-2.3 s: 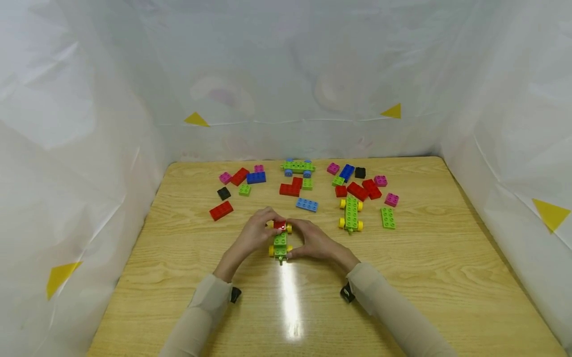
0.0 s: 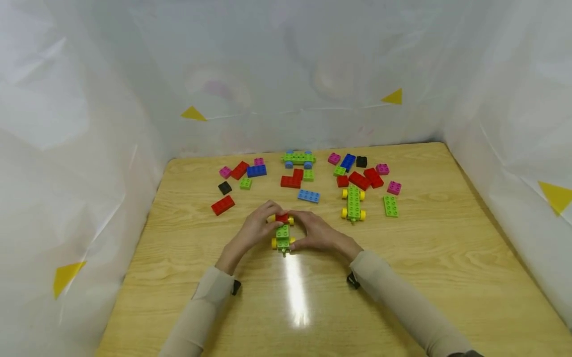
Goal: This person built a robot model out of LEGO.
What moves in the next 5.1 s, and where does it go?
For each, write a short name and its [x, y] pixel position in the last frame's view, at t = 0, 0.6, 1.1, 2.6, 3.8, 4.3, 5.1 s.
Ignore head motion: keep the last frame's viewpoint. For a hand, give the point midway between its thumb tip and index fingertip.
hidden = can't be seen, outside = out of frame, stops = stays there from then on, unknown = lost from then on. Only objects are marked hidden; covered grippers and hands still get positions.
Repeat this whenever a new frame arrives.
green toy car with yellow wheels and red brick on top: [282, 233] [271, 224] [263, 214] [256, 204] [256, 202] stops
green car base with yellow wheels: [354, 202] [354, 202] [354, 202] [354, 203] [347, 209] [344, 208] [328, 198]
left hand: [287, 221] [275, 212] [266, 202] [259, 191] [263, 183] [288, 199] [311, 221]
right hand: [290, 230] [291, 228] [292, 229] [363, 200] [354, 210] [352, 220] [333, 195]

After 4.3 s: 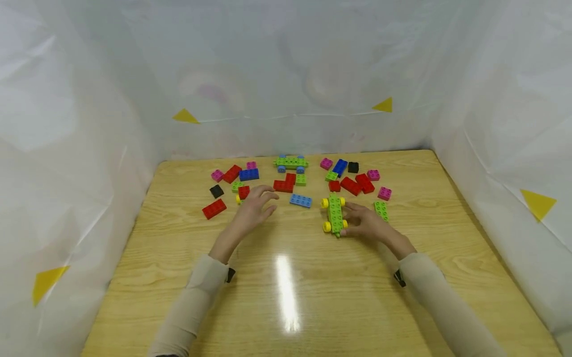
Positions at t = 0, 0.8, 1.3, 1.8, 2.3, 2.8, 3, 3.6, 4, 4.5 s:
green car base with yellow wheels: [335, 213] [320, 203] [320, 207] [321, 214] [321, 220] [320, 224] [321, 226] [320, 231] stops
left hand: [280, 203] [302, 226] [299, 230] [305, 223] [312, 220] [316, 224] [317, 225] [319, 230] stops
right hand: [344, 225] [325, 200] [323, 207] [324, 213] [324, 219] [324, 225] [324, 227] [323, 231] stops

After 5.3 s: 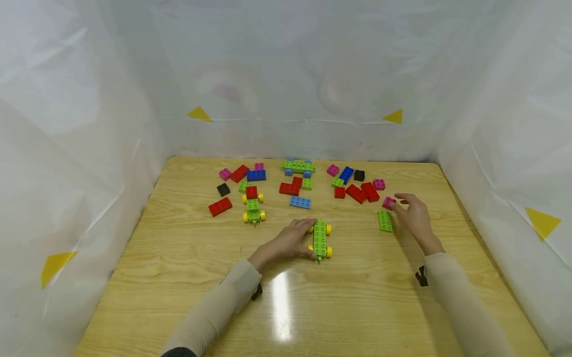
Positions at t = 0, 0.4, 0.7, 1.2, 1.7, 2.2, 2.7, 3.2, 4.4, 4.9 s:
small pink square brick: [389, 202] [389, 202] [389, 202] [375, 197] [330, 227] [325, 230] [322, 229] stops
right hand: [397, 200] [392, 203] [392, 202] [378, 200] [334, 228] [328, 233] [325, 231] stops

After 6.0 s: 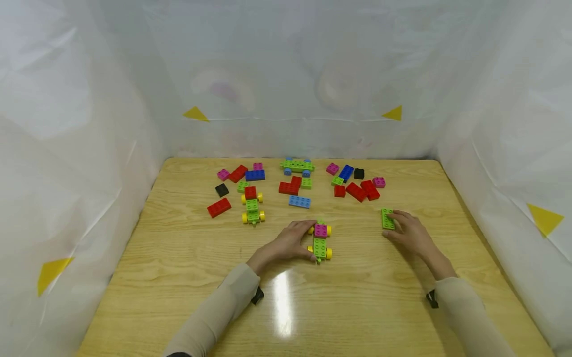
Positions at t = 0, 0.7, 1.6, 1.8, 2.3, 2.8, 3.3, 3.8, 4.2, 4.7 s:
flat lime green rectangular plate: [387, 219] [382, 220] [340, 230] [331, 233] [325, 235] stops
right hand: [389, 223] [384, 222] [342, 232] [334, 236] [326, 237] stops

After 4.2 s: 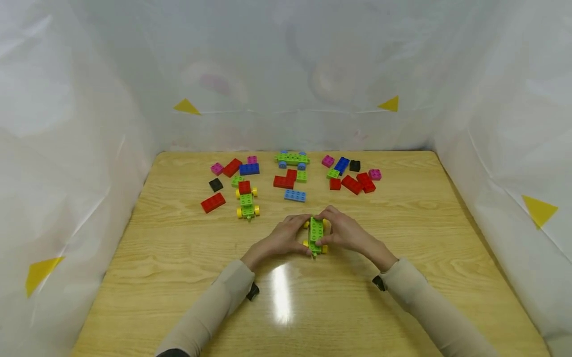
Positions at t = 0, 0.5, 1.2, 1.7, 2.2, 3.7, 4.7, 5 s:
right hand: [318, 232] [317, 232] [318, 231] [317, 231] [317, 231] [326, 214] [338, 190] [338, 194]

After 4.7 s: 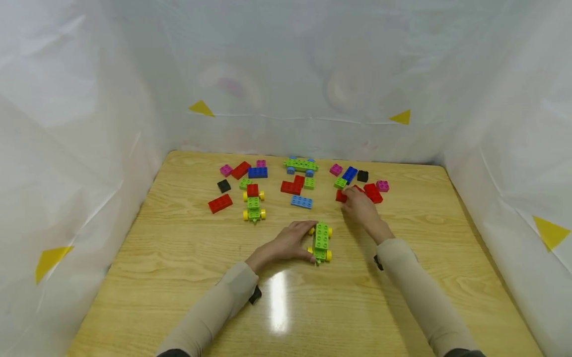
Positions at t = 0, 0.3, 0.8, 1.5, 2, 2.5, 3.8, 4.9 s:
small red square brick: [341, 195] [341, 200] [340, 201] [337, 210] [335, 214] [331, 217] [324, 227] [323, 227]
right hand: [345, 199] [344, 203] [343, 205] [340, 213] [339, 219] [336, 222] [330, 234] [327, 234]

